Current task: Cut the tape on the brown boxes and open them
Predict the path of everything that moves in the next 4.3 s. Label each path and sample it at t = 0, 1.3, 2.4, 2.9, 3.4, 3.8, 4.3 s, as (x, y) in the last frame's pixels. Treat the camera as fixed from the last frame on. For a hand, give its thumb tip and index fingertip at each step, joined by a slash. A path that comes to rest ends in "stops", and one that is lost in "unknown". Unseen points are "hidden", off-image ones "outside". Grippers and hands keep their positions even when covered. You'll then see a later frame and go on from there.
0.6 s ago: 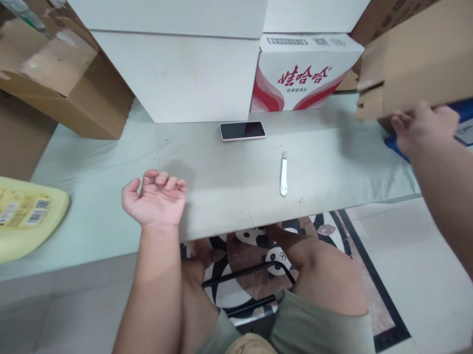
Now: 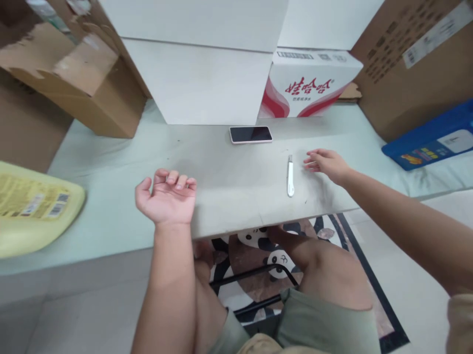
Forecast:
taped brown cardboard box: (85, 84) (173, 186) (243, 191) (247, 192) (227, 151) (269, 169) (260, 178)
left hand: (145, 173)/(161, 177) (54, 199)/(74, 179) (198, 171)/(187, 157) (206, 171)/(207, 164) (174, 168)/(183, 173) (236, 195)/(230, 213) (245, 198)/(244, 182)
right hand: (306, 154)/(308, 156) (241, 208)/(243, 219) (283, 225)/(278, 203) (282, 223)/(279, 197) (272, 219)/(257, 192) (292, 208)/(291, 183) (276, 212)/(270, 193)

